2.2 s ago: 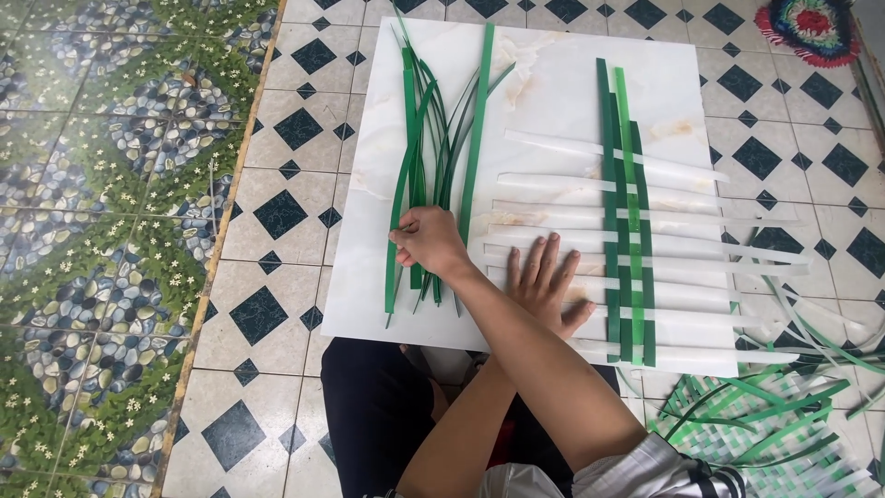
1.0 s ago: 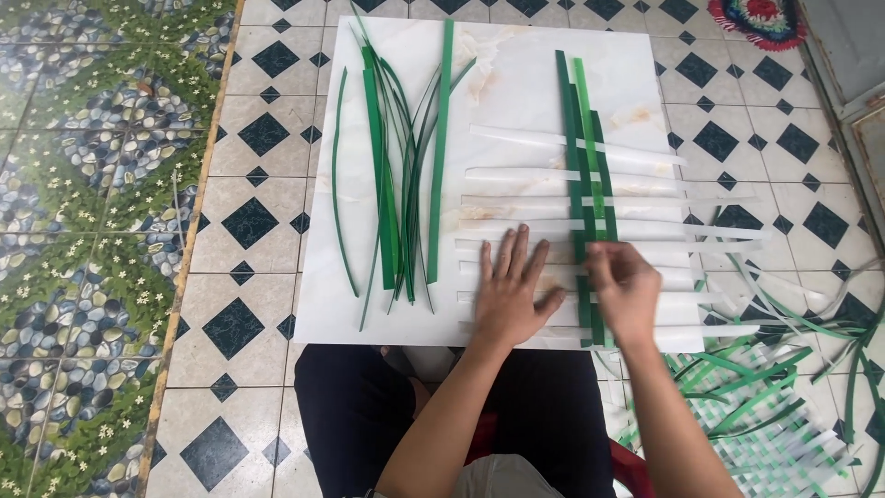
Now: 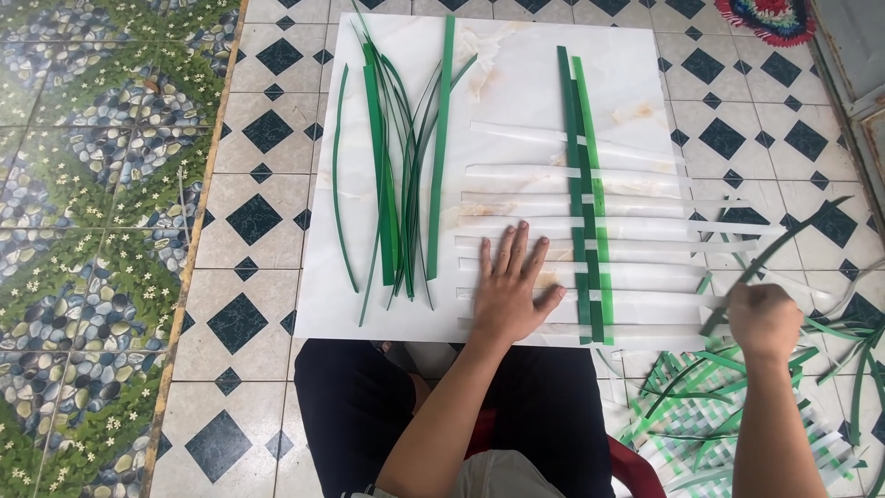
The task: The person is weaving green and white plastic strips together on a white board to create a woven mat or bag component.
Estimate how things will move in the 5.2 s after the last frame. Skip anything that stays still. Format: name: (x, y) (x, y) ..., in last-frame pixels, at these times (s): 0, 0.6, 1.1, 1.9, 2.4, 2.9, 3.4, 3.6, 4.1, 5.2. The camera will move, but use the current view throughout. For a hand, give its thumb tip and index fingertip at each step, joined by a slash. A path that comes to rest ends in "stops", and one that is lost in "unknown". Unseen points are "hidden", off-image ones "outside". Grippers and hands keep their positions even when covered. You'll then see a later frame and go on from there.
thin curved green strip: (335, 177) (335, 177) (335, 177) (335, 177) (335, 177) (335, 179) (347, 188) stops
short dark green strip: (763, 255) (474, 154) (346, 181) (333, 182) (333, 182) (337, 182) (349, 191) stops
light green strip: (599, 201) (599, 201) (599, 201) (599, 201) (599, 201) (599, 201) (599, 201) (599, 201) (597, 192) (689, 183)
right hand: (742, 286)/(740, 295) (493, 240)/(491, 239) (357, 228)/(355, 234) (638, 285)/(621, 282) (566, 300)/(587, 273) (568, 298)/(587, 273) (568, 298)/(590, 271) (577, 297)/(601, 272) (598, 286)/(615, 286) (731, 297)/(739, 295)

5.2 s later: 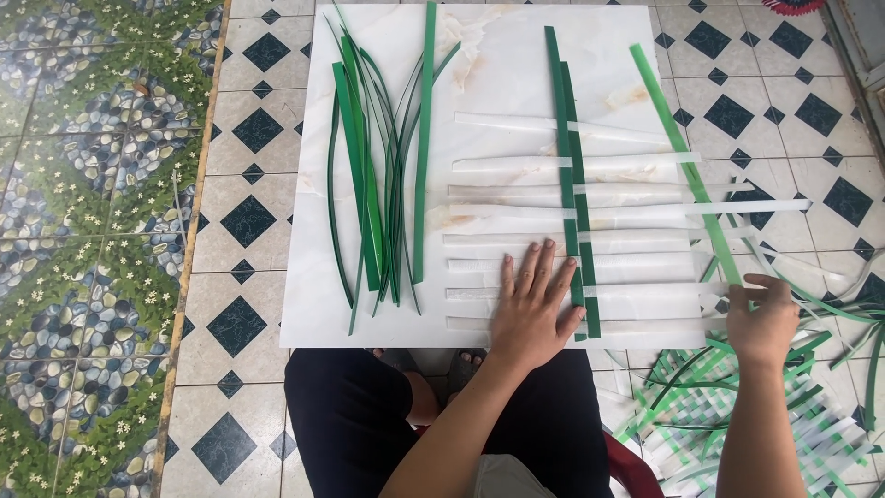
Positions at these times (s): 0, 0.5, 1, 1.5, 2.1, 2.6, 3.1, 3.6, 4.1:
light green strip: (690, 169) (851, 319) (516, 157) (362, 169) stops
dark green strip: (581, 199) (581, 199) (581, 199) (581, 199) (582, 200) (603, 194) (638, 193) (705, 196) (742, 207)
long white strip: (626, 212) (626, 212) (626, 212) (626, 212) (626, 212) (626, 212) (626, 212) (667, 217) (643, 222)
right hand: (736, 288)/(744, 286) (829, 322)/(832, 323) (488, 270)/(493, 276) (370, 250)/(380, 241) (597, 271)/(609, 275) (624, 270)/(640, 269) (682, 269)/(708, 252) (773, 287)/(772, 284) (813, 305)/(812, 298)

